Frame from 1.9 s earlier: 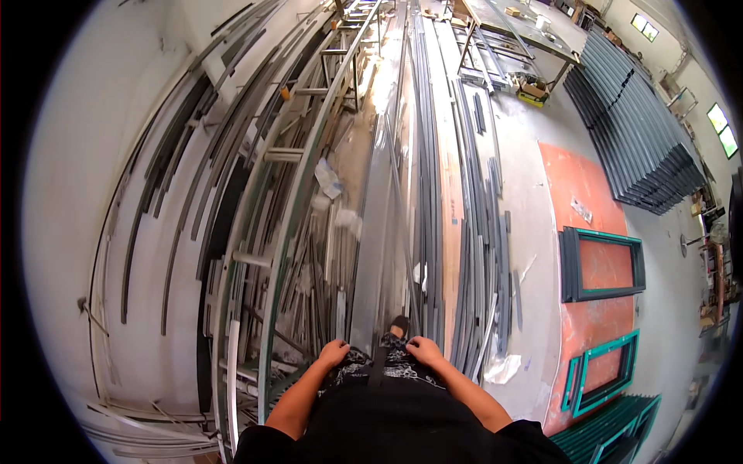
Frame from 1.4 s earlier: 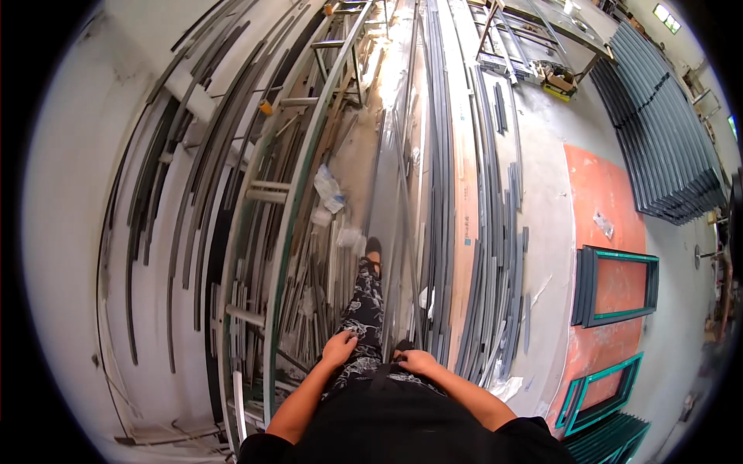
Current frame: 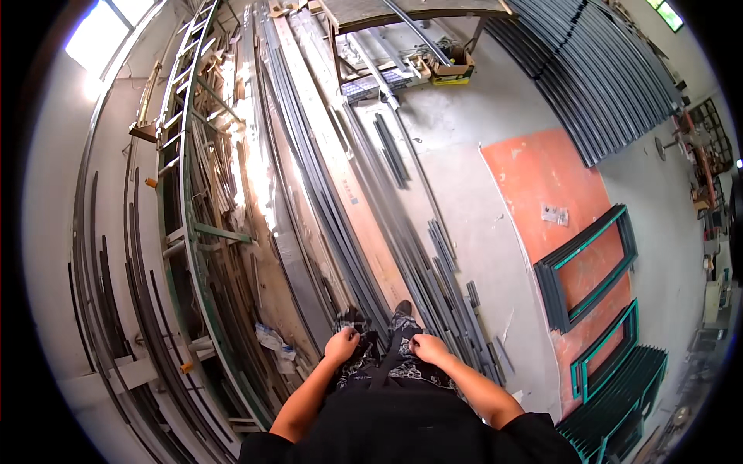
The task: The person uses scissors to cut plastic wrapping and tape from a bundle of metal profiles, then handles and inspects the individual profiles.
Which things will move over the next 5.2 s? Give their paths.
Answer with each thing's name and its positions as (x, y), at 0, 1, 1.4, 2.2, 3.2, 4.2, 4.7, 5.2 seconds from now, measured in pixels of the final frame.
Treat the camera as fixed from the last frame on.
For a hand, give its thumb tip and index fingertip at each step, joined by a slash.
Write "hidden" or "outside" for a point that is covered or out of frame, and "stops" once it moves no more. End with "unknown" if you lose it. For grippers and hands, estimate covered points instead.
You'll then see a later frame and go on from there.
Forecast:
long dark gray metal profile: (403, 17) (403, 17) outside outside outside outside outside outside
left hand: (356, 337)/(352, 334) (393, 172)/(383, 176) (431, 75)/(417, 81) (451, 18)/(456, 24) (438, 14)/(459, 10) (418, 63)/(435, 72) (401, 72)/(393, 77) (511, 27)/(505, 21)
right hand: (408, 348)/(412, 344) (477, 272)/(479, 270) (531, 198)/(531, 199) (520, 102)/(520, 104) (507, 68)/(507, 71) (515, 86)/(515, 88) (531, 93)/(531, 96) (565, 94)/(564, 95)

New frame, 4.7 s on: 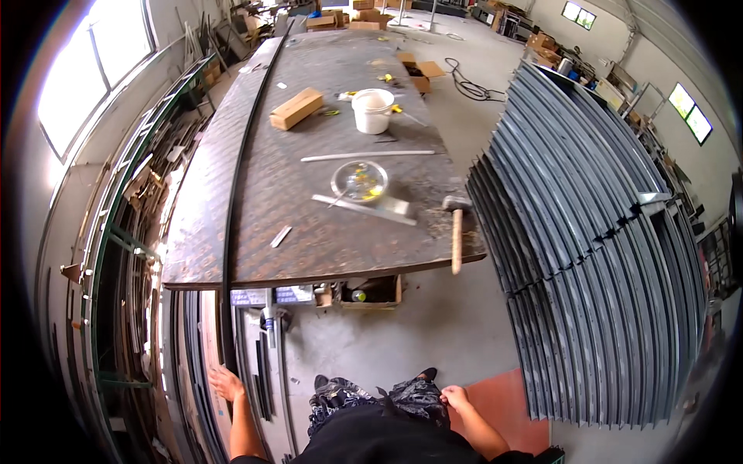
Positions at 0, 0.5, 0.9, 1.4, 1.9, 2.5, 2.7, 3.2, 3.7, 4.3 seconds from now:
mallet with wooden handle: (456, 230) (456, 230) (453, 224) (432, 213) (424, 228) hidden hidden hidden hidden (435, 217)
yellow-handled scissors: hidden (385, 38) (385, 38) (385, 38) (385, 38) (385, 38) (385, 38) (385, 38) (379, 45) (394, 59)
left hand: (223, 366)/(214, 369) (442, 302)/(435, 289) (451, 236)/(441, 226) (423, 228)/(416, 218) (421, 255)/(407, 245) (427, 147)/(419, 153) (421, 97)/(412, 96) (397, 76)/(388, 71) (400, 75)/(390, 71) (397, 67)/(390, 64)
right hand: (444, 390)/(442, 393) (518, 372)/(516, 372) (533, 325)/(531, 327) (520, 243)/(520, 245) (466, 167)/(463, 170) (448, 123)/(447, 126) (432, 106)/(431, 108) (393, 52)/(393, 53) (381, 50)/(382, 46) (389, 60)/(391, 59)

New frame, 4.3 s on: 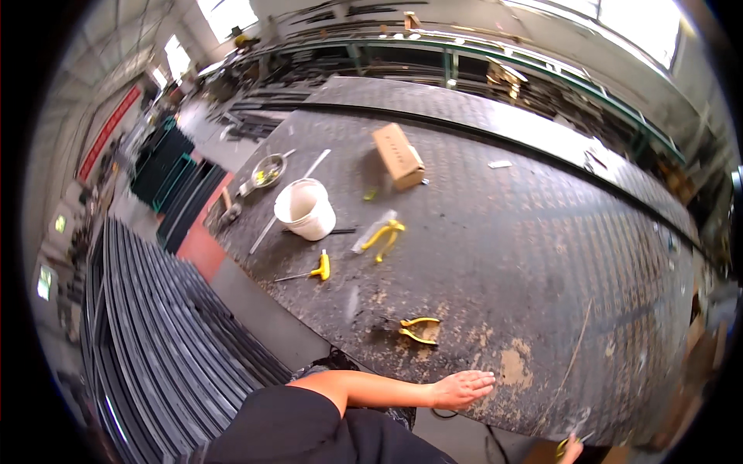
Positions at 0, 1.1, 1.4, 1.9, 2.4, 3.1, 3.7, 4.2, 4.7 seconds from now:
yellow-handled scissors: (568, 441) (253, 208) (184, 238) (167, 225) (158, 183) (227, 192) (237, 130) (236, 136) (235, 113)
left hand: (473, 395)/(488, 384) (232, 281)/(229, 272) (206, 281)/(203, 271) (167, 260)/(161, 249) (174, 262)/(175, 263) (180, 209)/(181, 208) (199, 169)/(200, 171) (203, 146)/(202, 147) (199, 138)/(199, 140)
right hand: (574, 431)/(577, 438) (273, 211)/(270, 217) (198, 244)/(204, 251) (177, 231)/(179, 234) (165, 191)/(166, 194) (233, 200)/(231, 202) (239, 136)/(244, 139) (237, 142)/(241, 142) (236, 118)/(241, 118)

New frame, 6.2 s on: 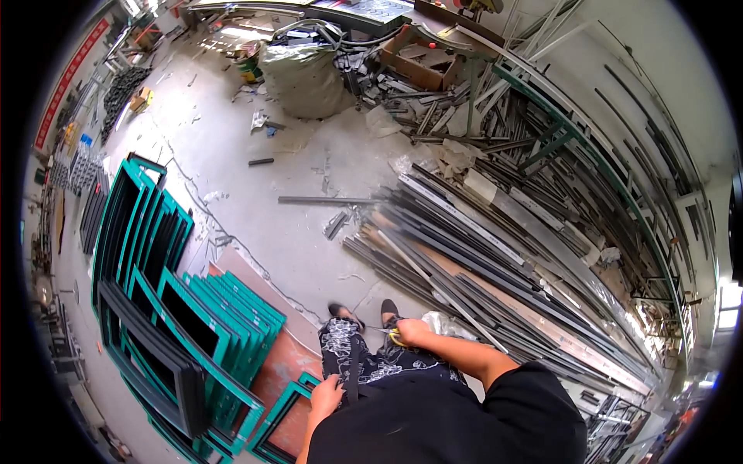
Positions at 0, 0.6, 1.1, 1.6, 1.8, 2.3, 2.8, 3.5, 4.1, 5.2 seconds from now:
yellow-handled scissors: (392, 334) (365, 231) (362, 150) (392, 135) (383, 133) (387, 128) (435, 176) (451, 177) stops
crumpled clear plastic sheet: (382, 121) (382, 121) (382, 121) (382, 121) (382, 121) (382, 121) (450, 164) stops
left hand: (343, 388)/(338, 382) (277, 268)/(270, 267) (293, 155)/(285, 156) (362, 90)/(357, 88) (368, 90)/(363, 92) (368, 76)/(362, 77) (453, 160)/(458, 163) (469, 178)/(473, 186) (468, 176)/(472, 179) (470, 177)/(472, 179)
right hand: (397, 339)/(401, 332) (358, 238)/(367, 236) (354, 155)/(354, 158) (384, 128)/(380, 133) (375, 120)/(372, 127) (386, 122)/(381, 123) (437, 171)/(432, 170) (454, 174)/(449, 175) stops

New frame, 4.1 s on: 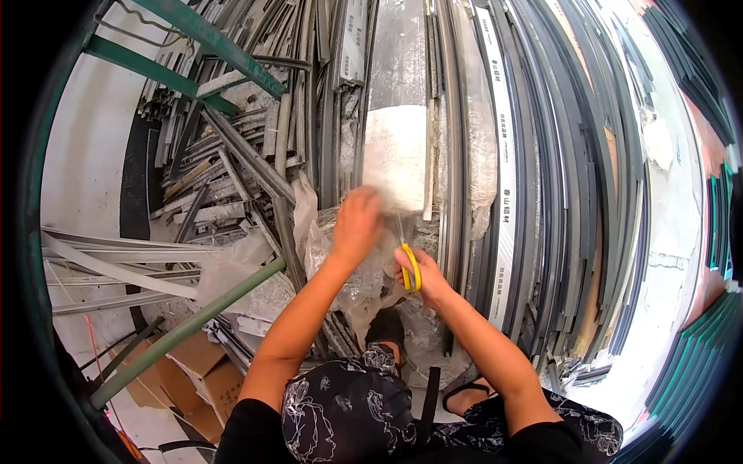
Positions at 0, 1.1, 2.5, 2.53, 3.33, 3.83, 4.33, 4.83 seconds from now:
yellow-handled scissors: (406, 254) (401, 256) (396, 210) (396, 209) (416, 202) (414, 206) (407, 231) (398, 195)
left hand: (375, 213)/(378, 199) (376, 208)/(378, 200) (366, 197)/(364, 197) (364, 196)/(362, 196) (381, 208)/(382, 181) (373, 189)/(373, 179) (375, 185)/(371, 179) (379, 192)/(374, 181)
right hand: (396, 253)/(396, 260) (393, 254)/(392, 267) (389, 204)/(395, 225) (390, 201)/(396, 222) (417, 188)/(411, 206) (413, 197)/(413, 221) (400, 230)/(401, 245) (392, 190)/(396, 212)

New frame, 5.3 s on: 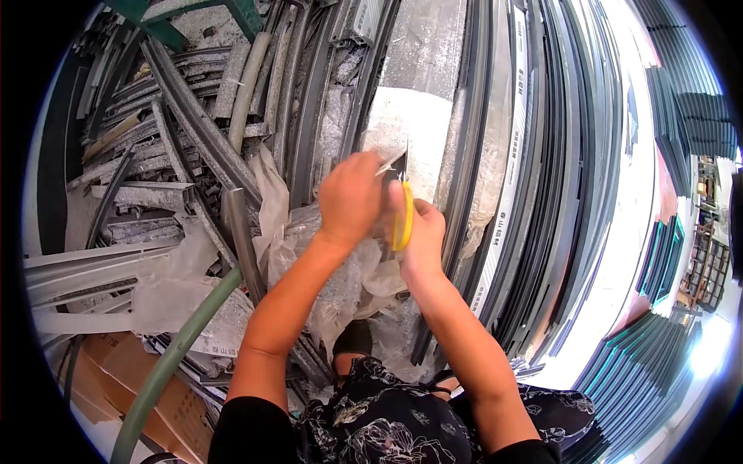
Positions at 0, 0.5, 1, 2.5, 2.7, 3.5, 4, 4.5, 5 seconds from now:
yellow-handled scissors: (405, 191) (416, 160) (398, 147) (415, 156) (411, 180) (443, 187) (433, 200) stops
white tape and plastic bundle wrapping: (406, 139) (402, 136) (405, 138) (357, 131) (354, 130) (349, 132) (346, 135) (342, 143) (342, 143)
left hand: (378, 173)/(377, 164) (360, 162)/(356, 164) (359, 160)/(355, 166) (332, 142)/(325, 147) (332, 144)/(324, 148) (326, 143)/(320, 147) (324, 143)/(315, 142) (388, 237)/(385, 219) (392, 232)/(390, 224)
right hand: (397, 184)/(394, 213) (415, 144)/(402, 169) (390, 128)/(382, 158) (401, 184)/(436, 161) (405, 202)/(430, 182) (436, 205)/(450, 204) (428, 216)/(439, 212) (420, 213)/(429, 209) (420, 206)/(431, 211)

